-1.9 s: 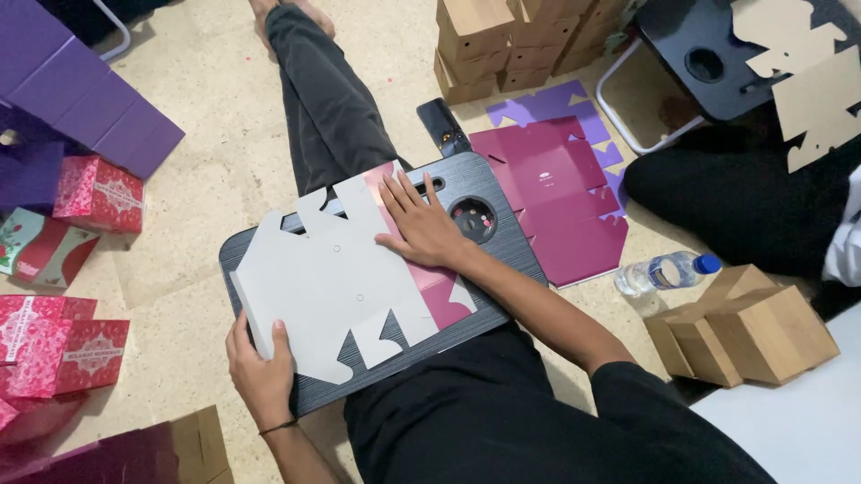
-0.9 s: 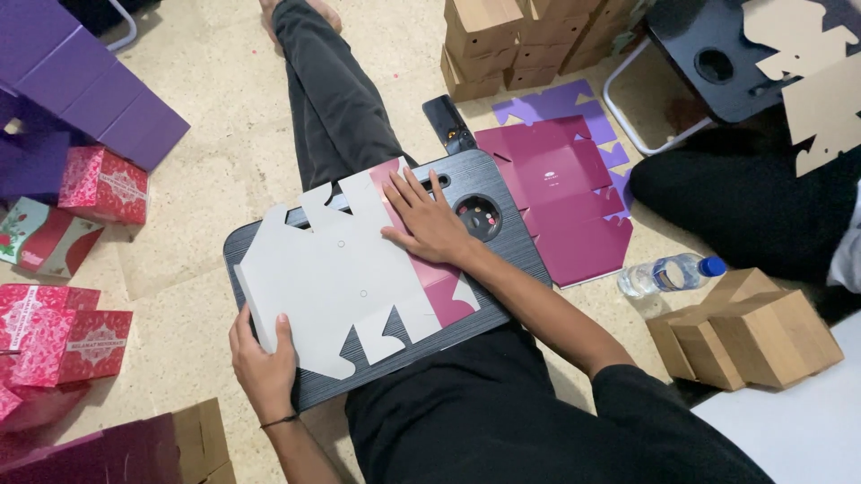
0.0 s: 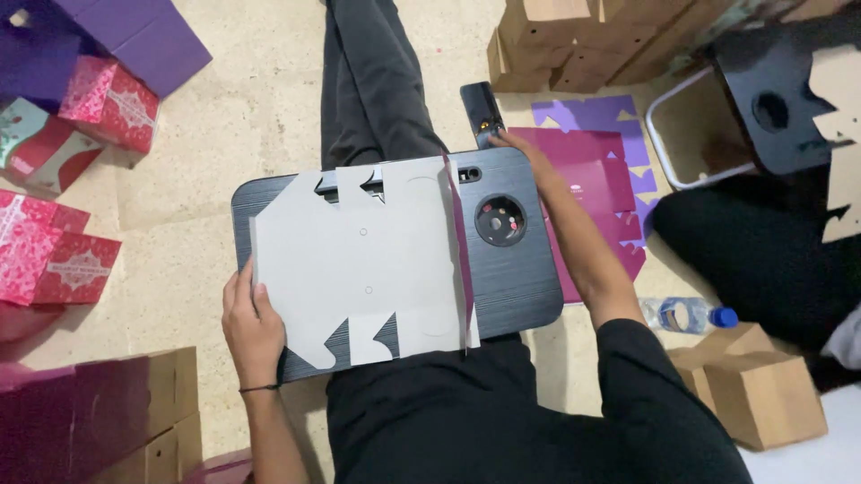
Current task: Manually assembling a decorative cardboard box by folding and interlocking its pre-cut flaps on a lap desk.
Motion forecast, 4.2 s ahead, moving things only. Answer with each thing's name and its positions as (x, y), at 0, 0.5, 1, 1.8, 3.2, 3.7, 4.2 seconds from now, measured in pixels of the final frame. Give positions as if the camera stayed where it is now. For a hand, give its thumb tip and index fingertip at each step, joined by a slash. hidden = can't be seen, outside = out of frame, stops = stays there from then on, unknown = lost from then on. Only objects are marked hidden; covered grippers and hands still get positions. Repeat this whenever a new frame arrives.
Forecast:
left hand: (254, 283)/(250, 257) (261, 275)/(257, 250) (271, 246)/(255, 211) (277, 242)/(262, 208) (295, 285)/(265, 247) (302, 271)/(276, 246) (297, 274)/(273, 230)
right hand: (507, 155)/(498, 128) (483, 148)/(490, 125) (475, 133)/(489, 110) (474, 125)/(485, 101) (425, 256)/(437, 208) stops

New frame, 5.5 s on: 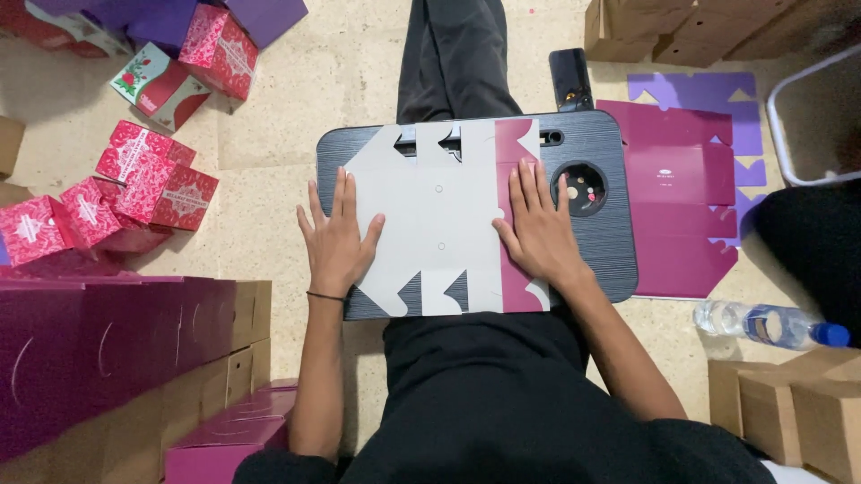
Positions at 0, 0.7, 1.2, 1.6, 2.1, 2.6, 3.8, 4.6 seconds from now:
magenta and white die-cut cardboard box blank: (444, 218) (443, 218) (446, 216) (446, 225) (448, 227) (446, 225) (467, 222) (468, 219)
left hand: (382, 215)/(350, 177) (378, 215)/(350, 176) (375, 214)/(349, 176) (383, 233)/(342, 201) (392, 284)/(348, 261) (337, 255)/(335, 245) (483, 296)/(451, 230) (438, 247)/(420, 205)
right hand: (491, 220)/(510, 173) (491, 220)/(510, 173) (492, 219)/(511, 172) (492, 218)/(507, 173) (494, 218)/(510, 173) (528, 220)/(541, 169) (531, 228)/(528, 204) (531, 228)/(530, 201)

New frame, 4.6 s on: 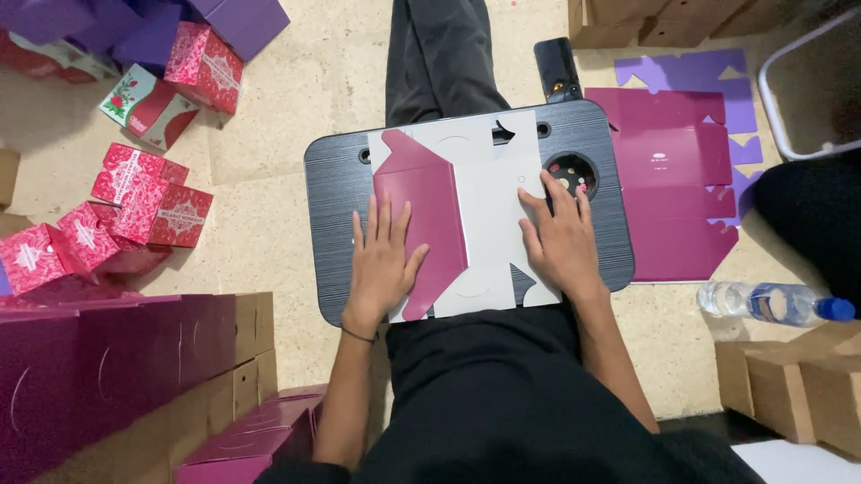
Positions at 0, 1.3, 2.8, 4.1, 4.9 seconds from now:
magenta and white die-cut cardboard box blank: (457, 216) (398, 221) (463, 219) (464, 214) (378, 206)
left hand: (429, 246)/(409, 205) (286, 262)/(237, 249) (466, 246)/(429, 204) (447, 286)/(431, 226) (313, 239)/(323, 249)
right hand: (522, 220)/(519, 193) (534, 240)/(521, 232) (462, 277)/(470, 228) (463, 275)/(476, 229) (530, 256)/(494, 251)

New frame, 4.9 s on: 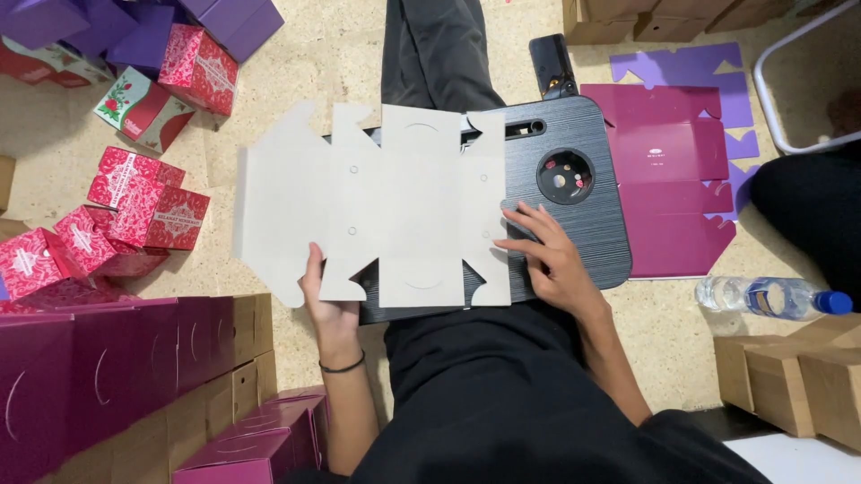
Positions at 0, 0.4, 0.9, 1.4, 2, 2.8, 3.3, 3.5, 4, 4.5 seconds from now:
magenta and white die-cut cardboard box blank: (377, 204) (373, 199) (379, 211) (381, 214) (382, 210) (384, 215) (399, 209) (401, 211) (390, 203) (389, 199)
left hand: (312, 238)/(322, 248) (310, 248)/(335, 224) (316, 299)/(354, 331) (460, 267)/(449, 234) (483, 244)/(460, 204) (452, 272)/(445, 235) (445, 306)/(454, 254) (446, 288)/(454, 265) (433, 241)/(394, 207) (446, 240)/(379, 206)
right hand: (530, 252)/(494, 248) (507, 268)/(485, 235) (493, 256)/(491, 252) (486, 248)/(500, 235) (480, 248)/(508, 196) (508, 273)/(510, 246) (520, 231)/(528, 241) (522, 230)/(541, 221) (485, 237)/(495, 233) (457, 245)/(492, 237)

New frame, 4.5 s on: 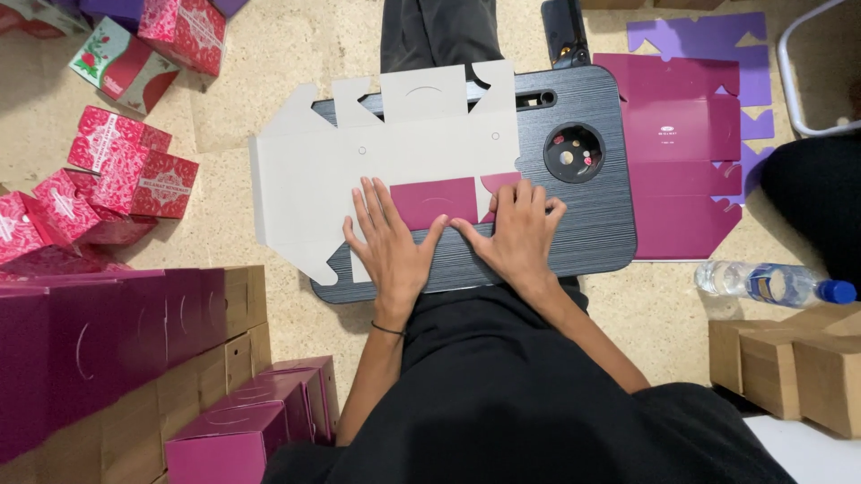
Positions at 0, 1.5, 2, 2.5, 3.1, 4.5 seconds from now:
magenta and white die-cut cardboard box blank: (389, 172) (464, 179) (465, 177) (463, 176) (462, 176) (514, 158)
left hand: (448, 216)/(378, 179) (463, 307)/(462, 235) (449, 240)/(453, 230) (454, 230)/(399, 184) (443, 228)/(407, 191) (443, 232)/(438, 216)
right hand: (458, 222)/(496, 214) (563, 208)/(573, 216) (489, 226)/(486, 219) (461, 241)/(482, 225) (470, 239)/(482, 229) (503, 217)/(515, 195)

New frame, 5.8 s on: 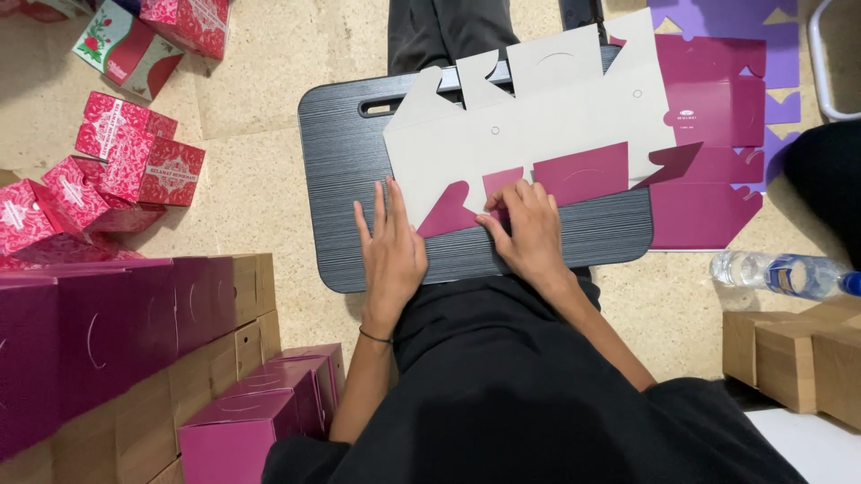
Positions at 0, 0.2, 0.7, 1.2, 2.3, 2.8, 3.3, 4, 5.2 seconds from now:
magenta and white die-cut cardboard box blank: (525, 142) (522, 142) (501, 200) (536, 85) (550, 175) (551, 176) (550, 175) (551, 176) (525, 178)
left hand: (411, 227)/(396, 182) (400, 218)/(384, 180) (343, 231)/(343, 230) (307, 247)/(278, 246) (442, 230)/(436, 219) (440, 223)/(410, 193) (441, 223)/(431, 206) (432, 229)/(409, 203) (397, 210)/(368, 177)
right hand: (477, 219)/(492, 210) (480, 225)/(489, 213) (585, 162)/(636, 97) (633, 80)/(657, 93) (547, 287)/(571, 308) (460, 237)/(459, 224) (459, 232)/(459, 223) (470, 230)/(486, 222) (480, 298)/(483, 217)

